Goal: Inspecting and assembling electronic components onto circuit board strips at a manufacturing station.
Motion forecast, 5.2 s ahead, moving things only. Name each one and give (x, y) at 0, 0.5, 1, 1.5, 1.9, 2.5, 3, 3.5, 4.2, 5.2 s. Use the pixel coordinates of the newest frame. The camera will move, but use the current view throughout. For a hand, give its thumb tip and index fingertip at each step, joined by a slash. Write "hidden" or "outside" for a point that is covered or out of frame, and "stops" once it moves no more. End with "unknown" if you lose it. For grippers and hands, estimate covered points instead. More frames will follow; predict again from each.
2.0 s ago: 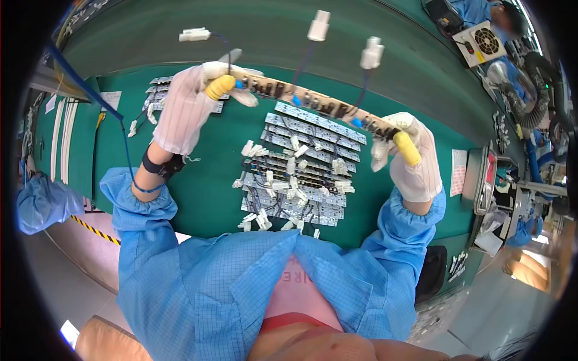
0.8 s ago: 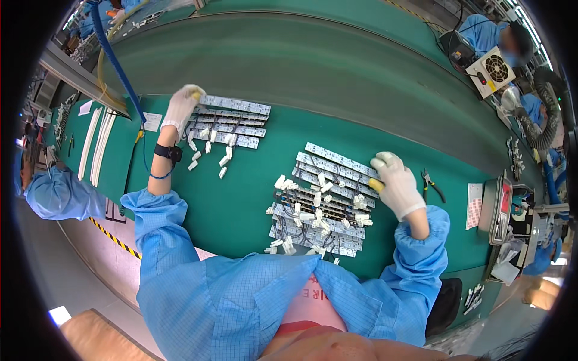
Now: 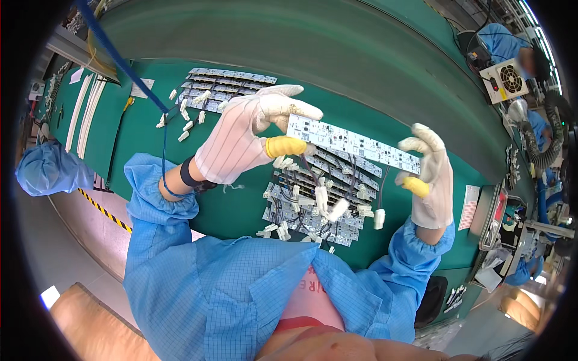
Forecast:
long LED circuit board strip with three wired connectors: (356, 144) (362, 145) (359, 143) (367, 147) (361, 139) (356, 130) (358, 129) (355, 143) (359, 129) (363, 136)
left hand: (293, 143)/(306, 104) (299, 157)/(300, 111) (288, 137)/(297, 98) (283, 107)/(293, 81) (280, 103)/(289, 89) (287, 114)/(291, 86) (292, 118)/(301, 88) (287, 97)/(293, 78) (287, 108)/(293, 79) (283, 108)/(288, 97)
right hand: (405, 171)/(416, 127) (441, 178)/(424, 147) (445, 183)/(421, 152) (448, 206)/(427, 156) (452, 194)/(428, 157) (441, 188)/(422, 142) (435, 184)/(425, 143) (437, 191)/(420, 147) (441, 190)/(422, 142) (443, 181)/(414, 157)

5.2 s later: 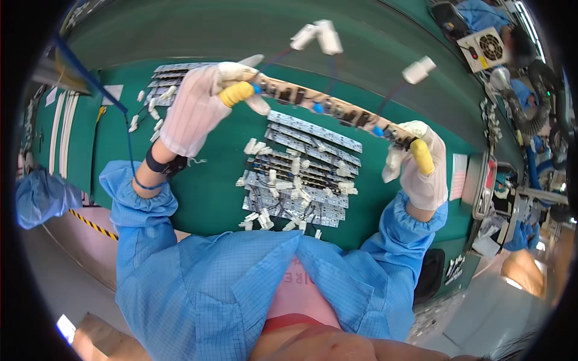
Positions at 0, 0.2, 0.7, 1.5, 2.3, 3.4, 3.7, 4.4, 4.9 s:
long LED circuit board strip with three wired connectors: (332, 106) (329, 122) (331, 107) (199, 68) hidden hidden hidden hidden hidden
small stack of wired circuit board strips: (170, 87) (170, 87) (170, 87) (194, 89) (179, 12) (161, 16) stops
long LED circuit board strip with three wired connectors: (316, 131) (316, 131) (316, 131) (316, 131) (316, 131) (339, 117) (337, 121) (330, 118) (335, 123)
left hand: (246, 88)/(251, 78) (238, 88)/(251, 78) (229, 73)/(250, 63) (157, 65)/(162, 57) (167, 12)/outside (271, 142)/(274, 93) (266, 139)/(271, 94) (244, 116)/(259, 84) (238, 110)/(251, 72)
right hand: (426, 147)/(392, 126) (404, 152)/(383, 149) (425, 140)/(390, 129) (386, 137)/(370, 106) (363, 131)/(359, 111) (423, 128)/(405, 109) (424, 131)/(405, 116) (439, 166)/(405, 119) (418, 155)/(406, 124)

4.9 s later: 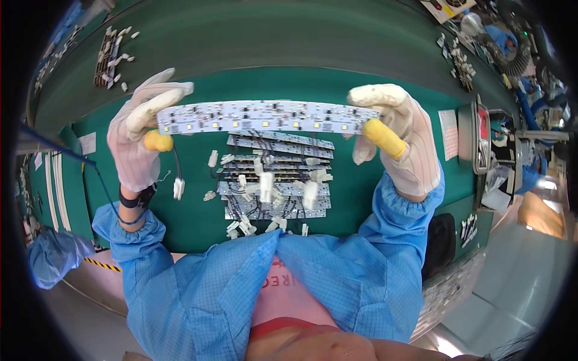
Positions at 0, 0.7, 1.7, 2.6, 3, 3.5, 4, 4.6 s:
long LED circuit board strip with three wired connectors: (267, 116) (269, 109) (252, 107) (262, 117) (263, 105) (258, 109) (255, 115) (246, 90)
left hand: (177, 132)/(181, 93) (173, 120)/(179, 84) (184, 105)/(180, 75) (176, 101)/(186, 77) (176, 99)/(179, 75) (173, 112)/(173, 78) (189, 136)/(188, 96) (202, 97)/(203, 87)
right hand: (370, 124)/(356, 92) (372, 126)/(357, 94) (355, 133)/(347, 98) (376, 155)/(339, 105) (357, 135)/(343, 97) (367, 144)/(345, 93) (317, 141)/(308, 98) (474, 135)/(477, 134)

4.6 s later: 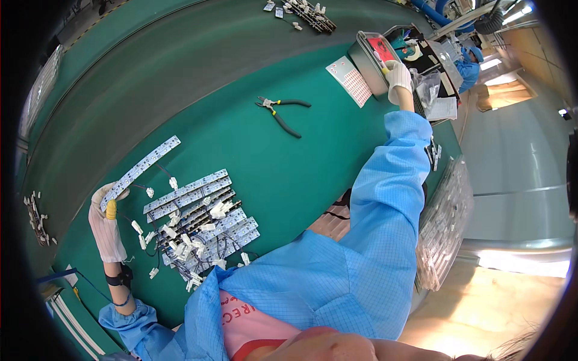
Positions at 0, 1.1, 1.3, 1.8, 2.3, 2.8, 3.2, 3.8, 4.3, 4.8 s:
long LED circuit board strip with three wired connectors: (141, 168) (128, 189) (139, 181) (116, 177) (129, 167) (130, 167) (129, 169) (129, 168) (130, 169) (117, 167)
small brush with pink handle: hidden hidden hidden hidden (204, 92) (188, 100) (184, 106) (181, 103) (178, 111) (229, 43)
left hand: (113, 196)/(113, 185) (103, 228)/(95, 208) (105, 221)/(99, 197) (103, 212)/(93, 197) (121, 199)/(115, 185) (122, 200)/(116, 185) (122, 198)/(116, 187) (122, 199)/(117, 188) (123, 201)/(117, 187) (108, 205)/(103, 189)
right hand: (381, 67)/(385, 64) (415, 72)/(421, 70) (413, 90)/(415, 86) (417, 76)/(413, 68) (222, 92)/(212, 85) (205, 94)/(193, 92) (208, 91)/(194, 91) (201, 91)/(189, 88) (196, 95)/(182, 96) (249, 52)/(234, 38)

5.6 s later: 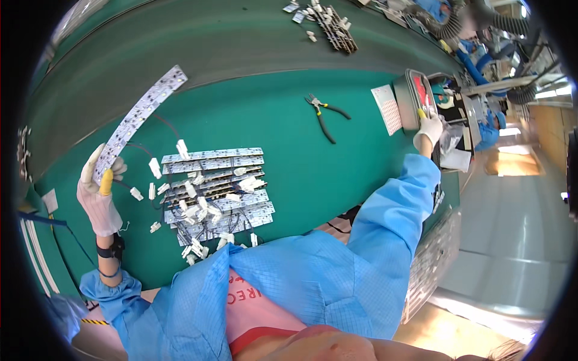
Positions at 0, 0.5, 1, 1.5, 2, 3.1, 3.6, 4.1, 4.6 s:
long LED circuit board strip with three wired connectors: (135, 117) (143, 113) (166, 123) (130, 158) (152, 149) (153, 146) (153, 145) (155, 139) (170, 129)
left hand: (108, 165)/(103, 145) (110, 158)/(106, 138) (118, 166)/(120, 138) (135, 196)/(141, 133) (143, 183)/(131, 139) (133, 182)/(124, 133) (124, 149)/(119, 116) (131, 152)/(127, 121) (117, 176)/(122, 129)
right hand: (420, 111)/(426, 113) (422, 111)/(426, 112) (368, 67)/(364, 49) (310, 76)/(255, 85) (330, 81)/(261, 90) (325, 84)/(255, 89) (323, 96)/(249, 105) (328, 83)/(255, 91) (280, 95)/(250, 87)

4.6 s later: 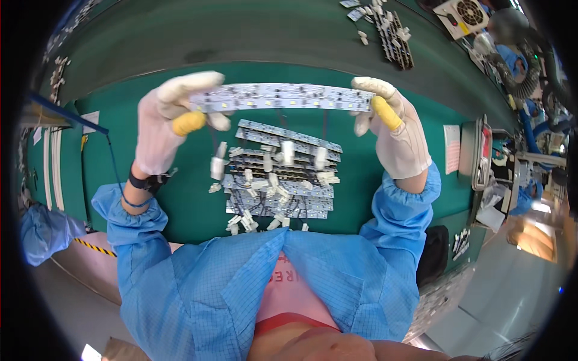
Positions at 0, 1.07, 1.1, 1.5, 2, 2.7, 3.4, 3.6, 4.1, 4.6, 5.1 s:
long LED circuit board strip with three wired connectors: (283, 96) (287, 93) (289, 95) (287, 98) (270, 91) (144, 107) stops
bundle of wired circuit board strips: (395, 39) (395, 39) (395, 39) (395, 39) (395, 39) (371, 20) (317, 110) stops
pair of small circuit boards with wired connectors: (352, 9) (352, 9) (352, 9) (352, 9) (352, 9) (352, 9) (352, 9) outside (324, 64) hidden hidden
left hand: (202, 121)/(214, 77) (198, 83)/(215, 77) (198, 85)/(216, 76) (193, 81)/(208, 71) (191, 72)/(228, 66) (212, 131)/(217, 115) (263, 156)/(274, 135) (268, 156)/(280, 140) (252, 127)/(260, 111) (298, 140)/(289, 131) (305, 193)/(281, 196)
right hand: (394, 106)/(356, 86) (383, 95)/(346, 103) (383, 97)/(348, 101) (393, 129)/(347, 119) (348, 116)/(324, 106) (368, 37)/(383, 28) (341, 108)/(323, 65) (333, 15)/outside (335, 71)/(315, 56) (290, 99)/(283, 59) (279, 152)/(263, 107)

